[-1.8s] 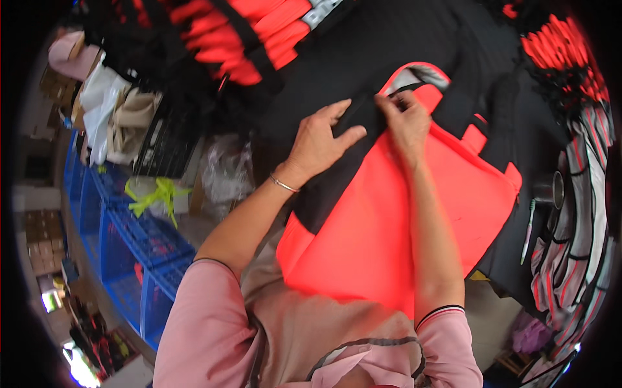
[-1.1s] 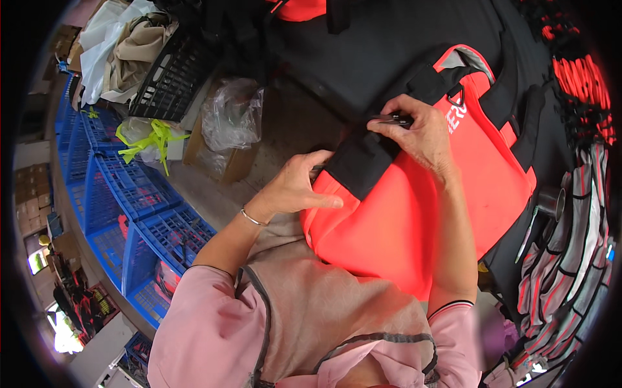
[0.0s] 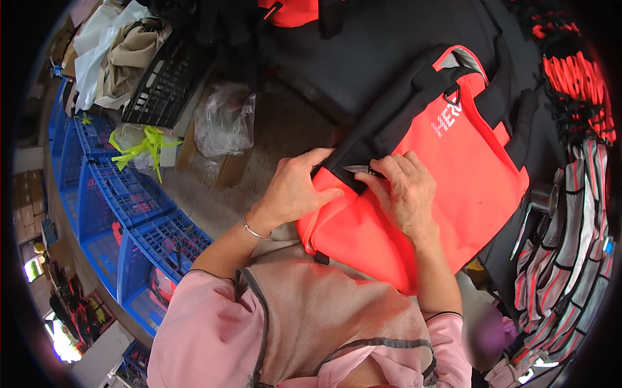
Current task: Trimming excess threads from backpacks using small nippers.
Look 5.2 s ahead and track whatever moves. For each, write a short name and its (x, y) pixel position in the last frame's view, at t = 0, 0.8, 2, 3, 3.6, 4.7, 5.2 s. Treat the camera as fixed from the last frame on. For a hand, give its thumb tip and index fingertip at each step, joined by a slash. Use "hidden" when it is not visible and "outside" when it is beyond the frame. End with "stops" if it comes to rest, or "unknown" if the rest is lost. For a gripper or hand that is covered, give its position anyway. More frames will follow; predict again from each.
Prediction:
neon red and black backpack: (418, 179) (435, 177) (449, 175) (430, 174) (439, 174) (455, 197) (444, 184)
small black thread nippers: (367, 171) (429, 149) (424, 150) (511, 187) (524, 134) (480, 211) (471, 230)
left hand: (337, 191)/(338, 152) (377, 94)/(382, 79) (426, 82)/(437, 66) (469, 152)/(484, 139) (471, 52)/(467, 67) (440, 215)/(456, 213) (433, 211)/(445, 204)
right hand: (366, 175)/(381, 165) (417, 138)/(420, 137) (411, 138)/(411, 143) (510, 176)/(502, 185) (521, 117)/(525, 111) (471, 205)/(461, 209) (477, 232)/(467, 222)

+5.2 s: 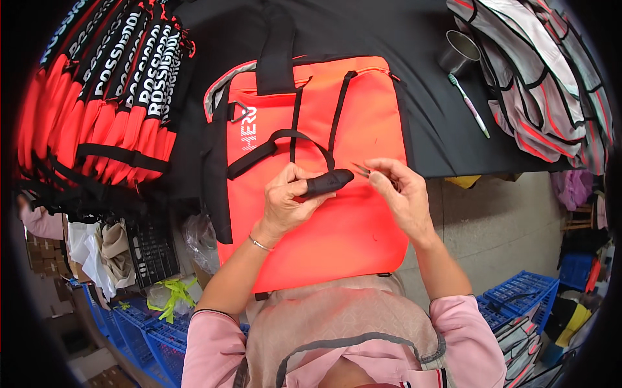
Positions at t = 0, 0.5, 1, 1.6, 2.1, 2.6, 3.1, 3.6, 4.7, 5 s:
neon red and black backpack: (311, 170) (307, 174) (309, 172) (313, 170) (315, 182) (303, 180) stops
small black thread nippers: (371, 175) (356, 187) (356, 187) (413, 181) (358, 223) (353, 211) (342, 173) (359, 232) (357, 231) (362, 222)
left hand: (330, 195)/(326, 182) (331, 196)/(330, 180) (330, 199)/(333, 183) (304, 256)/(321, 248) (306, 275)/(314, 276) (320, 258)/(306, 233) (312, 233)/(311, 241) (317, 231)/(314, 236) (316, 233)/(315, 234) (315, 233)/(312, 239)
right hand: (372, 173)/(367, 172) (353, 191)/(364, 183) (357, 191)/(368, 187) (397, 181)/(409, 160) (346, 232)/(358, 234) (325, 215)/(336, 222) (324, 185)/(342, 187) (357, 239)/(365, 222) (356, 237)/(361, 223) (359, 228)/(367, 213)

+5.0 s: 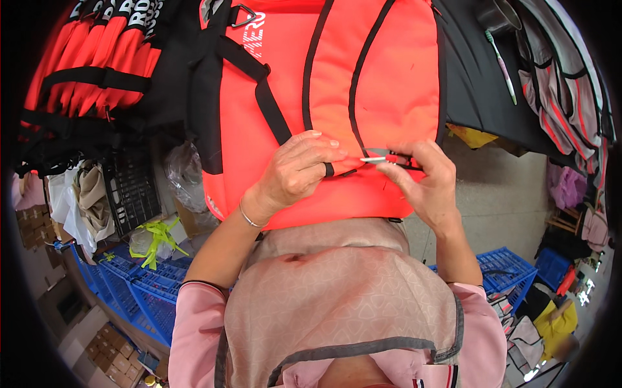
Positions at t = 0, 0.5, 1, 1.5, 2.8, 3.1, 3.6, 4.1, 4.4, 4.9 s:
neon red and black backpack: (319, 102) (319, 103) (319, 104) (321, 93) (319, 96) (319, 96) (319, 97) (321, 96) (322, 97) (335, 89)
small black thread nippers: (387, 158) (374, 168) (374, 168) (370, 149) (378, 152) (377, 150) (373, 147) (377, 147) (373, 150) (507, 138)
left hand: (325, 165)/(321, 172) (326, 166)/(325, 167) (325, 164)/(327, 164) (338, 172)/(346, 154) (342, 169)/(348, 154) (341, 169)/(347, 154) (342, 169)/(348, 154) (339, 175)/(347, 158) (340, 176)/(350, 159) (361, 163)/(359, 155)
right hand: (382, 165)/(394, 147) (376, 177)/(386, 162) (373, 177)/(383, 166) (371, 154)/(371, 147) (376, 161)/(394, 151) (375, 159)/(394, 149) (374, 154)/(389, 149) (356, 155)/(363, 148) (374, 150)/(376, 142) (502, 136)/(505, 124)

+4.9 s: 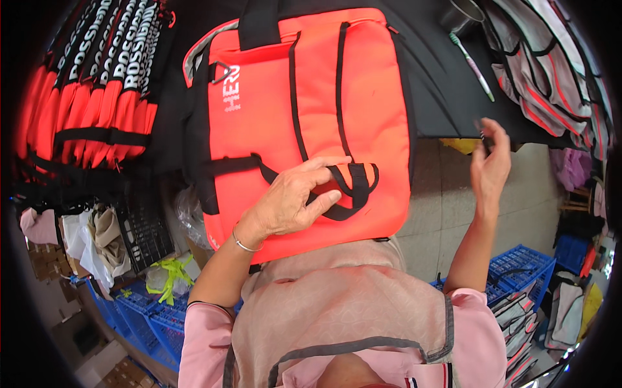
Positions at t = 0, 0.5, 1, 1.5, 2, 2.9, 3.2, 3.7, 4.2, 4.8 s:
neon red and black backpack: (303, 131) (306, 130) (301, 132) (294, 130) (292, 130) (295, 130) (296, 129) (295, 127) (301, 132) (292, 120)
small black thread nippers: (485, 139) (351, 188) (365, 128) (374, 203) (296, 36) (314, 17) (312, 12) (284, 7) (285, 33) (271, 44)
left hand: (335, 194)/(334, 187) (312, 180)/(320, 178) (314, 187)/(330, 191) (335, 139)/(329, 93) (259, 62)/(258, 38) (273, 81)/(280, 60) (290, 84)/(283, 59) (273, 61)/(260, 52) (244, 54)/(246, 62) (253, 46)/(252, 58)
right hand: (480, 137)/(481, 125) (359, 196)/(362, 174) (338, 141)/(340, 149) (356, 225)/(356, 217) (294, 39)/(304, 41) (299, 22)/(305, 35) (300, 20)/(304, 31) (278, 16)/(285, 20) (266, 36)/(273, 31) (270, 51)/(279, 39)

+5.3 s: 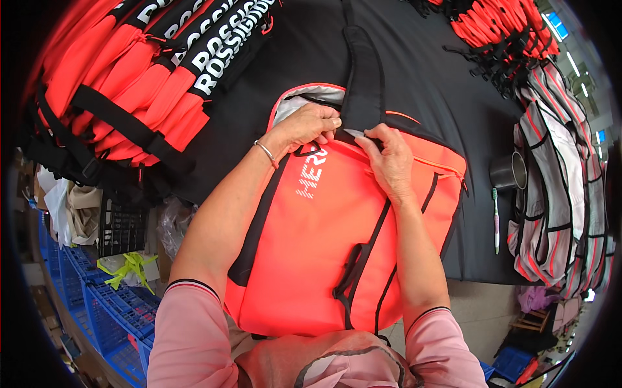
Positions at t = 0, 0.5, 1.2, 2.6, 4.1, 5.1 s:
neon red and black backpack: (342, 215) (342, 216) (341, 223) (358, 244) (356, 240) (350, 264)
small black thread nippers: (362, 136) (363, 136) (402, 78) (407, 262) (387, 278) (367, 317)
left hand: (343, 120)/(335, 132) (342, 120)/(336, 132) (349, 111)/(337, 137) (357, 270)/(364, 261) (350, 269)/(363, 264) (299, 276)/(291, 287)
right hand: (358, 140)/(371, 138) (359, 138)/(371, 136) (382, 82)/(385, 78) (412, 266)/(407, 247) (384, 281)/(391, 279) (371, 320)/(369, 316)

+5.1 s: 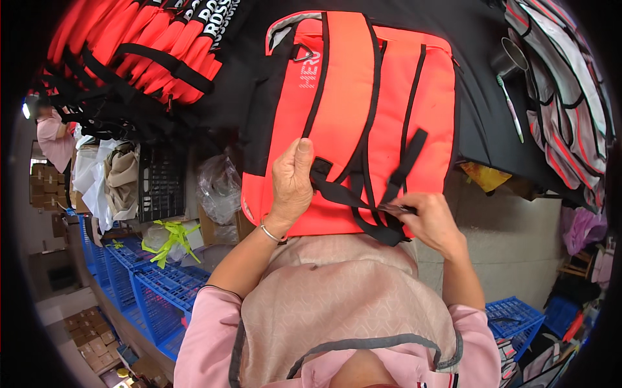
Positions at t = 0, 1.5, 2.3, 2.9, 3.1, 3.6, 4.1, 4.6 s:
neon red and black backpack: (355, 126) (358, 127) (359, 119) (359, 121) (358, 121) (357, 121) (360, 120) (337, 130)
small black thread nippers: (397, 209) (413, 143) (400, 173) (394, 172) (393, 172) (395, 171) (410, 166) (437, 149)
left hand: (306, 139)/(306, 165) (367, 198)/(373, 184) (366, 183)/(369, 168) (362, 186)/(367, 173) (363, 186)/(367, 172) (366, 185)/(370, 172) (367, 184)/(370, 173) (315, 216)/(300, 216)
right hand: (401, 211)/(399, 207) (386, 143)/(386, 148) (398, 180)/(408, 172) (391, 176)/(404, 172) (392, 176)/(403, 171) (394, 176)/(404, 171) (405, 169)/(410, 165) (416, 155)/(433, 128)

